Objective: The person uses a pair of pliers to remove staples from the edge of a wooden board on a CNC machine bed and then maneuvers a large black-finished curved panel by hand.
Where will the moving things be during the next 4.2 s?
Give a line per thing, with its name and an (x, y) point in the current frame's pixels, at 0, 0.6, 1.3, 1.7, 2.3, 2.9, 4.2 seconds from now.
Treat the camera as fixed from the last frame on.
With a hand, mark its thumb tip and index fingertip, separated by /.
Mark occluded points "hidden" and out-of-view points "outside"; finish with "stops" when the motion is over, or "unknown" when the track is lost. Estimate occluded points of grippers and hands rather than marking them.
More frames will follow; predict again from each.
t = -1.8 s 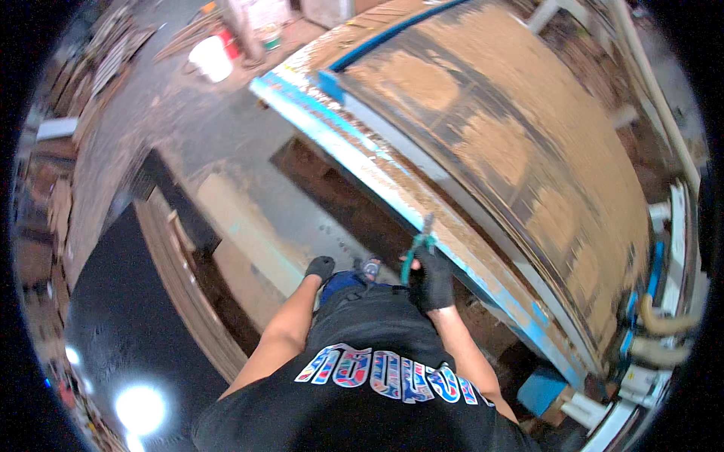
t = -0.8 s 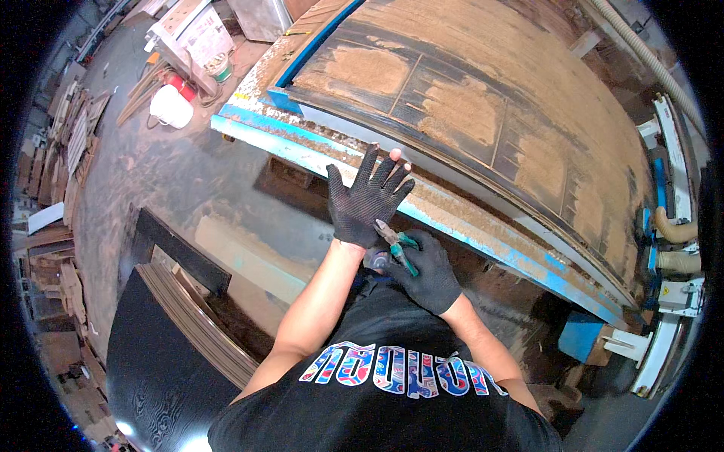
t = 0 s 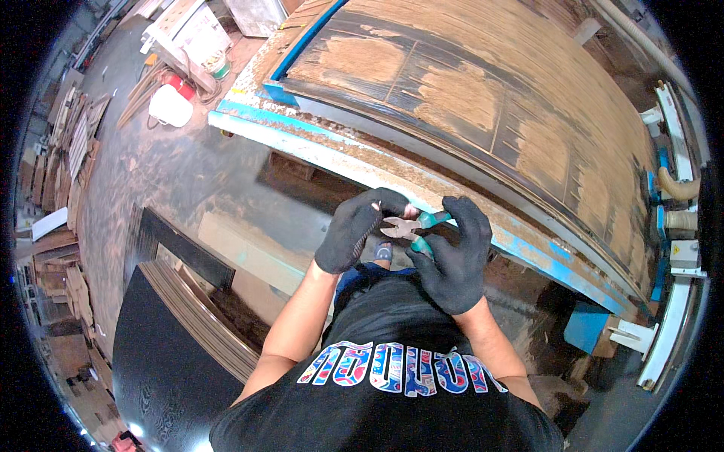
green-handled pliers: (414, 229) (434, 239) (444, 231) (475, 236) (544, 297) (540, 325) (551, 333)
left hand: (376, 202)/(402, 203) (402, 239)/(411, 222) (424, 200)/(427, 203) (467, 218)/(467, 219) (459, 255)/(456, 246) (535, 326)/(531, 321) (553, 336)/(548, 333)
right hand: (421, 253)/(431, 236) (437, 258)/(448, 239) (441, 244)/(443, 244) (471, 252)/(462, 251) (537, 313)/(522, 313) (525, 335)/(529, 329) (545, 350)/(559, 344)

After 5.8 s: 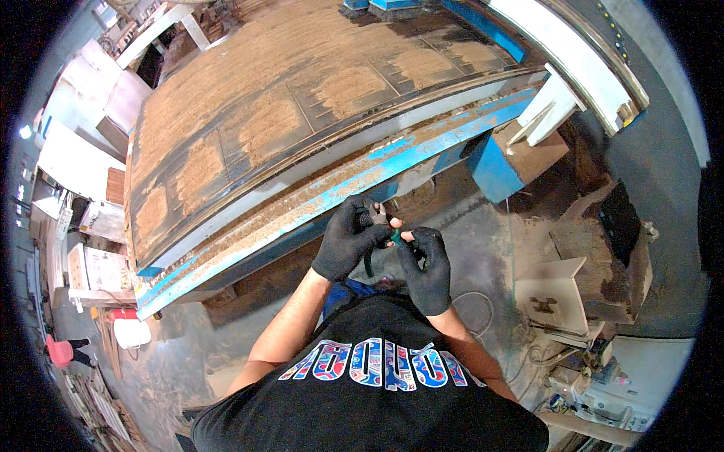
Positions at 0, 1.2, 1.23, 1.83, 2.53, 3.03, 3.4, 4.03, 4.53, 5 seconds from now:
green-handled pliers: (384, 232) (383, 231) (381, 231) (400, 231) (400, 240) (394, 229) (392, 228) (371, 264) (360, 232) (448, 244)
left hand: (388, 228)/(380, 208) (381, 224)/(377, 216) (381, 224)/(376, 216) (380, 223)/(385, 211) (384, 221)/(385, 213) (356, 225)/(355, 226) (353, 225)/(354, 226) (355, 233)/(364, 228) (350, 195)/(358, 199) (459, 189)/(459, 198)
right hand: (403, 249)/(408, 236) (389, 264)/(401, 238) (389, 264)/(401, 236) (400, 266)/(392, 264) (408, 262)/(392, 242) (406, 230)/(391, 224) (397, 250)/(392, 235) (378, 286)/(364, 262) (369, 251)/(357, 270) (442, 262)/(434, 257)

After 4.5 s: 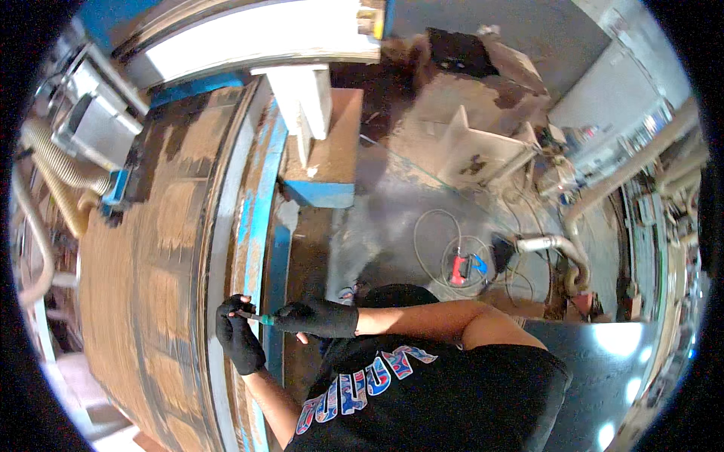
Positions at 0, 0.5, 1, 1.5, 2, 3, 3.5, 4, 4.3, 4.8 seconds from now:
green-handled pliers: (265, 320) (324, 256) (460, 189) (485, 166) (476, 108) (452, 81) (456, 161) (445, 209) (429, 258) (404, 294)
left hand: (232, 310)/(242, 301) (283, 219)/(293, 221) (427, 171)/(426, 168) (468, 156)/(468, 153) (458, 97)/(458, 99) (454, 83)/(448, 83) (417, 213)/(405, 219) (436, 292)/(439, 292) (418, 303)/(423, 303) (384, 308)/(385, 309)
right hand: (282, 325)/(294, 339) (333, 272)/(328, 272) (460, 209)/(468, 215) (486, 184)/(494, 180) (481, 116)/(479, 115) (462, 90)/(457, 92) (470, 164)/(461, 162) (457, 198)/(449, 205) (442, 248)/(433, 253) (429, 276)/(405, 290)

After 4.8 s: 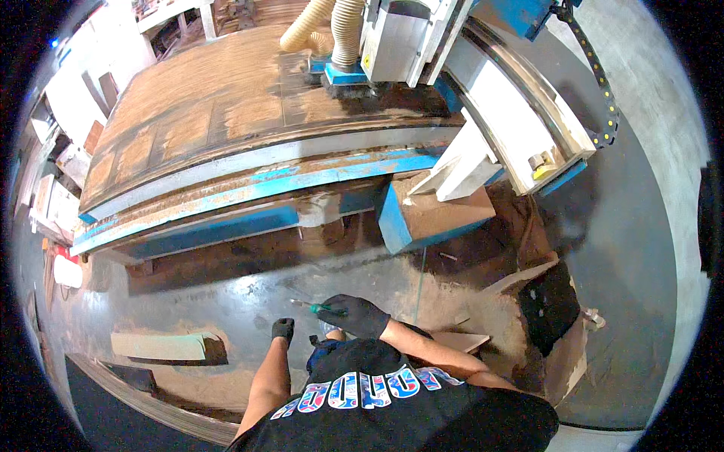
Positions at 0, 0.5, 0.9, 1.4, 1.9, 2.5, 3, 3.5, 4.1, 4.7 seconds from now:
green-handled pliers: (315, 307) (320, 297) (333, 287) (351, 279) (349, 278) (358, 275) (382, 273) (413, 261) (432, 252) (452, 243)
left hand: (295, 319)/(295, 321) (302, 339)/(303, 342) (309, 322)/(307, 323) (312, 326)/(309, 329) (310, 330)/(307, 333) (311, 330)/(308, 333) (323, 330)/(321, 334) (343, 326)/(337, 330) (352, 323)/(347, 327) unknown
right hand: (339, 328)/(318, 305) (327, 311)/(326, 303) (347, 294)/(343, 294) (364, 284)/(359, 292) (362, 284)/(361, 297) (371, 277)/(360, 288) (392, 277)/(384, 290) (422, 265)/(418, 282) (438, 255)/(440, 273) (461, 241)/(457, 256)

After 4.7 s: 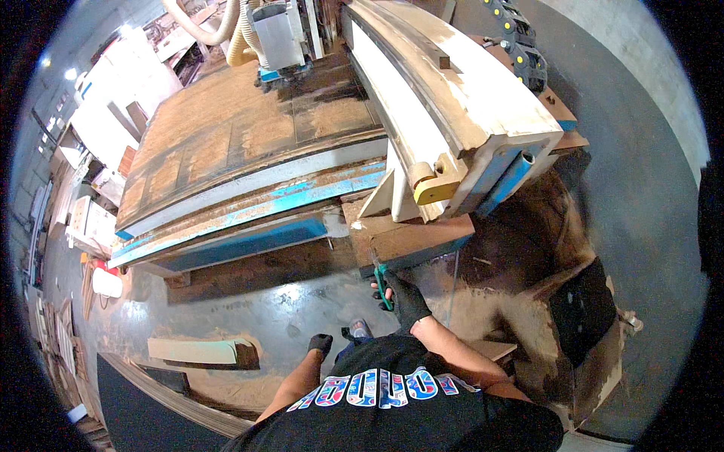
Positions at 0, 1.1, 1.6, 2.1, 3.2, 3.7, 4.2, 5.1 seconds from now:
green-handled pliers: (380, 273) (380, 272) (402, 278) (425, 278) (472, 174) (473, 126) (482, 123) (484, 123)
right hand: (391, 272)/(387, 288) (386, 287)/(381, 281) (408, 284)/(410, 303) (429, 285)/(431, 303) (475, 176)/(475, 180) (473, 128)/(478, 132) (482, 125)/(490, 126) (485, 130)/(491, 126)

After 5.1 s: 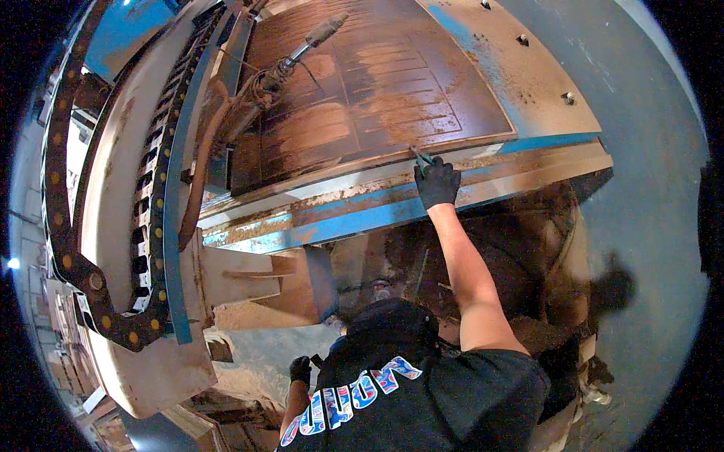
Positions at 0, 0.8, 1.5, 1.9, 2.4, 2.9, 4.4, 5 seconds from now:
green-handled pliers: (421, 158) (420, 159) (420, 156) (421, 157) (422, 155) (423, 153) (434, 159) (410, 206)
left hand: (308, 356)/(309, 357) (304, 356)/(304, 352) (313, 368)/(309, 358) (314, 368)/(312, 360) (313, 362)/(312, 361) (318, 371)/(315, 368) (319, 365)/(316, 360) (314, 369)/(315, 369)
right hand: (420, 171)/(433, 162) (417, 165)/(431, 169) (420, 169)/(430, 163) (424, 167)/(431, 163) (429, 162)/(433, 157) (429, 167)/(433, 155) (426, 180)/(425, 171) (404, 236)/(385, 217)

